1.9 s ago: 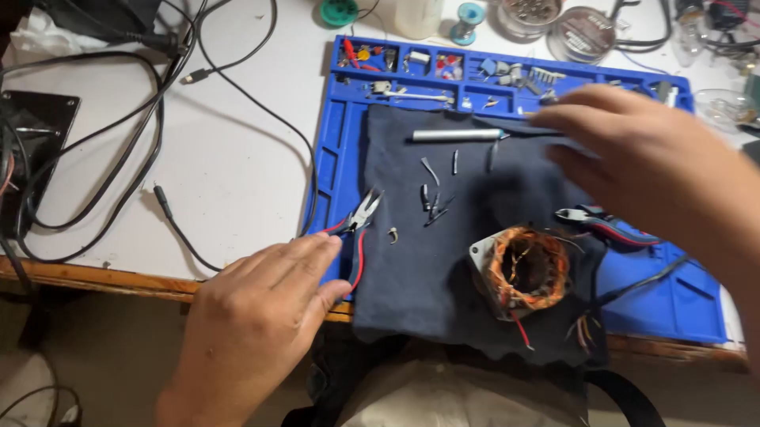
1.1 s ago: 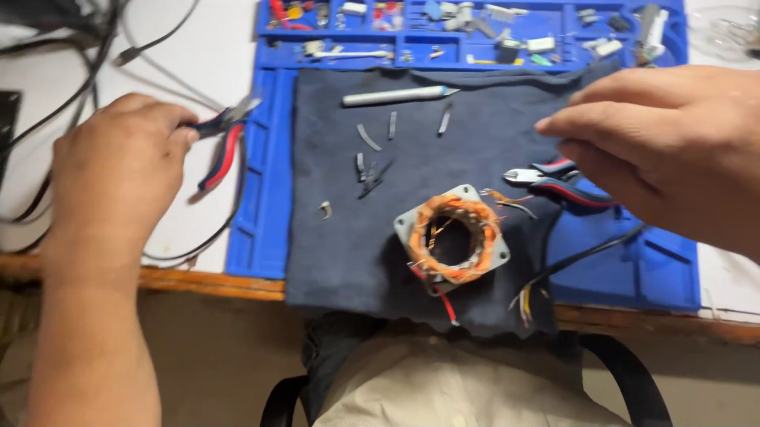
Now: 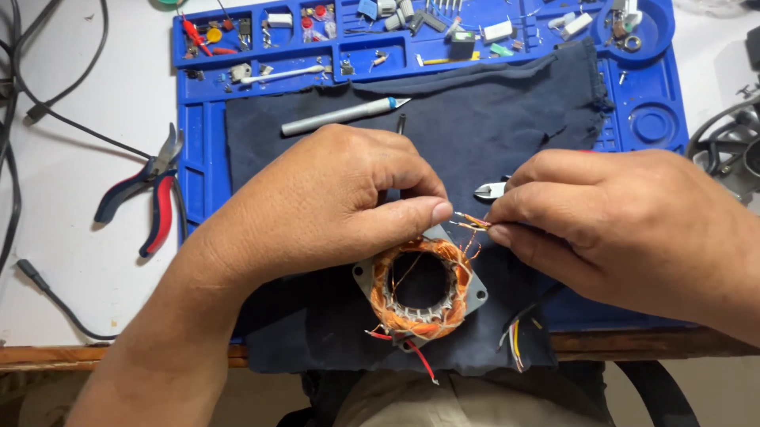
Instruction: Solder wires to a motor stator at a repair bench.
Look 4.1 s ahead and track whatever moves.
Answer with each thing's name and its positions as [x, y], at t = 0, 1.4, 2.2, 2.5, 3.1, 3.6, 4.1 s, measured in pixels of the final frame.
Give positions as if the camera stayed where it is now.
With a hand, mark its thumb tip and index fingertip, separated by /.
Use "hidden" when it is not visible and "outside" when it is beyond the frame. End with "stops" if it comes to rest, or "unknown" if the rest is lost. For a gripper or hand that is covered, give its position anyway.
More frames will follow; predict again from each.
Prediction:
short pink wire: [474, 219] [485, 220] [491, 218] [491, 218] [491, 218] [496, 210] [493, 220]
left hand: [446, 215]/[439, 213] [465, 208]/[464, 214] [485, 245]/[484, 227] [496, 246]/[488, 236] [493, 242]/[479, 237] [486, 245]/[475, 246] [479, 219]/[478, 224]
right hand: [499, 235]/[502, 219] [507, 234]/[495, 235] [509, 229]/[516, 249] [509, 230]/[518, 257] [518, 231]/[508, 262] [524, 212]/[518, 245] [516, 235]/[501, 260]

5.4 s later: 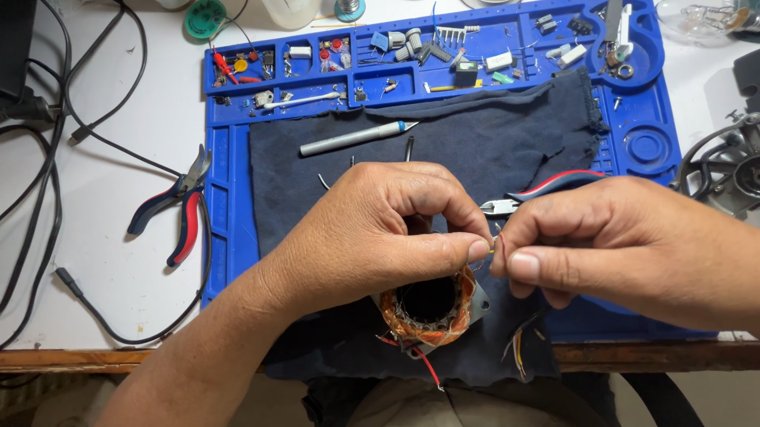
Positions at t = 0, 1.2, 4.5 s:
right hand: [515, 270]/[507, 293] [706, 122]/[692, 96] outside

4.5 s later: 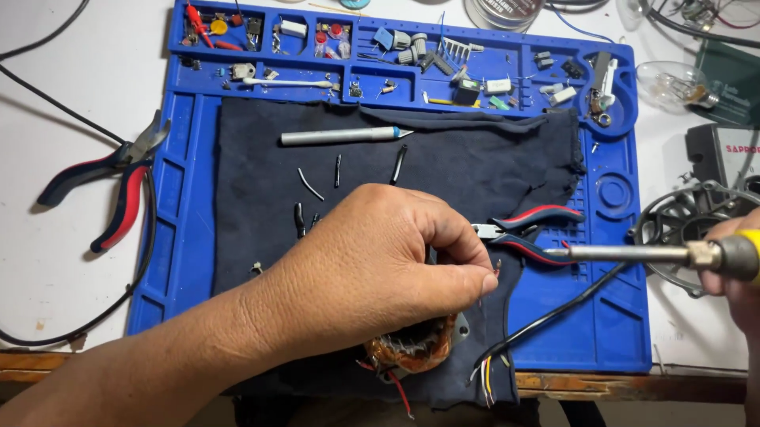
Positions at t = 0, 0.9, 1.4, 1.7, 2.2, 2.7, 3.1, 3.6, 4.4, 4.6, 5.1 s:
yellow and blue soldering iron: [739, 255] [688, 292] [690, 294] [685, 294] [658, 218] [568, 202] [584, 212] [593, 197] [600, 195] [607, 198] [668, 235]
short pink wire: [498, 268] [495, 275] [496, 277] [496, 280] [505, 262] [515, 270] [527, 278] [530, 270] [533, 275] [534, 275] [530, 247]
left hand: [482, 280]/[480, 290] [487, 284]/[477, 299] [490, 281]/[487, 294] [485, 280]/[486, 286] [497, 272]/[488, 282] [505, 275]/[506, 282] [504, 270]/[498, 280] [498, 269]/[493, 281] [514, 292]/[503, 291] [510, 284]/[498, 285] [489, 252]/[485, 267]
right hand: [737, 266]/[745, 300] [726, 284]/[720, 321] [712, 293]/[712, 324] [707, 287]/[704, 319] [673, 316]/[600, 269] [515, 305]/[553, 291] [534, 308]/[578, 309] [536, 293]/[580, 279] [538, 292]/[575, 276] [540, 291]/[576, 279] [709, 259]/[660, 251]

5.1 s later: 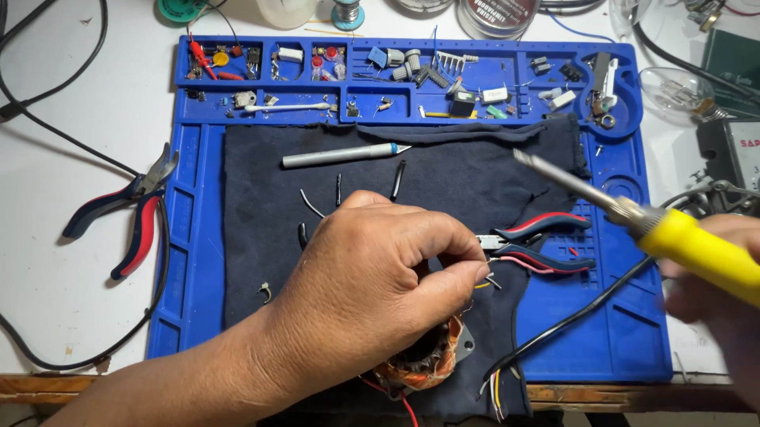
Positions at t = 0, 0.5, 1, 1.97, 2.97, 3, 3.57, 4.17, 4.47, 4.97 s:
yellow and blue soldering iron: [674, 235] [673, 343] [653, 337] [677, 233] [545, 235] [543, 236] [555, 217] [553, 230] [548, 228] [566, 226]
short pink wire: [513, 260] [519, 263] [517, 259] [529, 254] [516, 296] [517, 298] [518, 287] [515, 286] [516, 284] [533, 287]
left hand: [472, 267]/[470, 281] [472, 264]/[474, 278] [474, 271]/[477, 284] [483, 275]/[483, 286] [488, 292]/[477, 297] [487, 291]/[478, 297] [499, 308]/[491, 301] [488, 285]/[483, 290] [489, 290]/[484, 294] [488, 292]/[482, 294]
right hand: [718, 259]/[668, 251] [702, 379]/[711, 366] [708, 361]/[694, 373] [675, 321]/[615, 263] [552, 315]/[552, 296] [550, 314]/[554, 296] [551, 288]/[566, 291] [549, 308]/[575, 291] [547, 303]/[565, 289] [573, 305]/[571, 286]

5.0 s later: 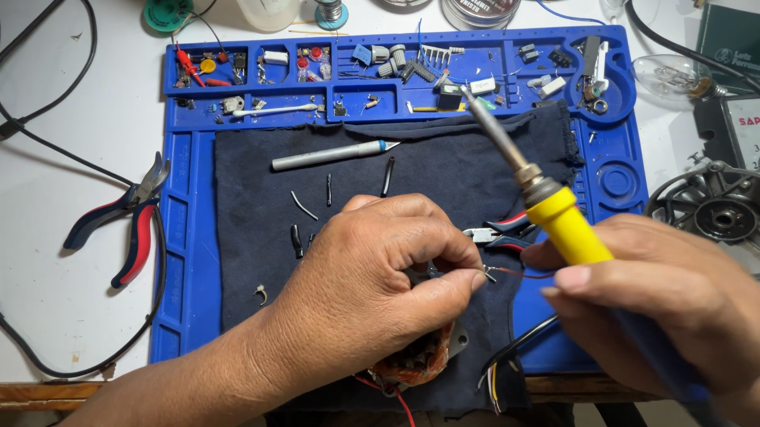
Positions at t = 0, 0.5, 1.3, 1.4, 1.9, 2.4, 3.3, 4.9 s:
yellow and blue soldering iron: [556, 211] [647, 350] [639, 355] [639, 355] [638, 355] [518, 216] [515, 229] hidden
short pink wire: [522, 274] [524, 260] [500, 254] [499, 253] [500, 255] [501, 262] [502, 275] [504, 255]
left hand: [478, 281]/[472, 283] [459, 265]/[467, 271] [460, 263]/[470, 271] [463, 264]/[469, 271] [456, 263]/[469, 271] [480, 276]/[478, 283] [477, 274]/[472, 279] [449, 269]/[449, 279]
right hand: [566, 292]/[562, 272] [690, 413]/[688, 366] [685, 423]/[682, 368] [684, 423]/[681, 369] [681, 425]/[681, 370] [517, 295]/[520, 267] [523, 294]/[537, 280] unknown

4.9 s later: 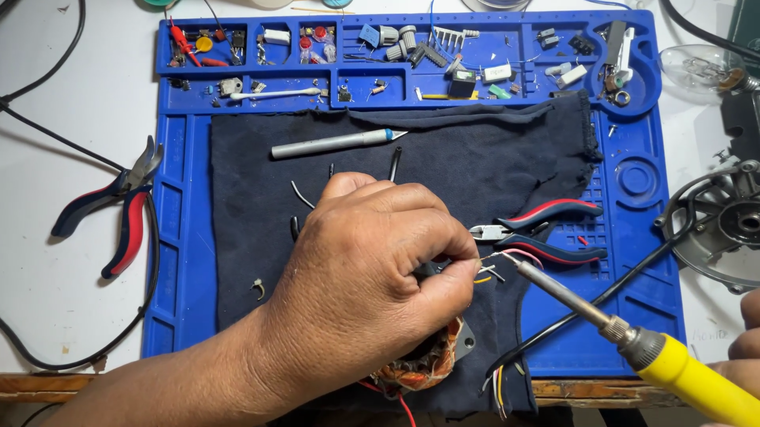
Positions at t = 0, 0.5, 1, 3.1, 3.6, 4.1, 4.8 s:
yellow and blue soldering iron: hidden hidden [678, 264] hidden hidden [630, 265] [531, 212]
short pink wire: [521, 253] [508, 252] [515, 264] [517, 261] [509, 266] [511, 270] [518, 284]
left hand: [462, 266]/[461, 276] [469, 262]/[463, 276] [482, 271]/[471, 285] [467, 262]/[466, 276] [471, 263]/[465, 277] [479, 267]/[471, 280] [499, 293]/[492, 300]

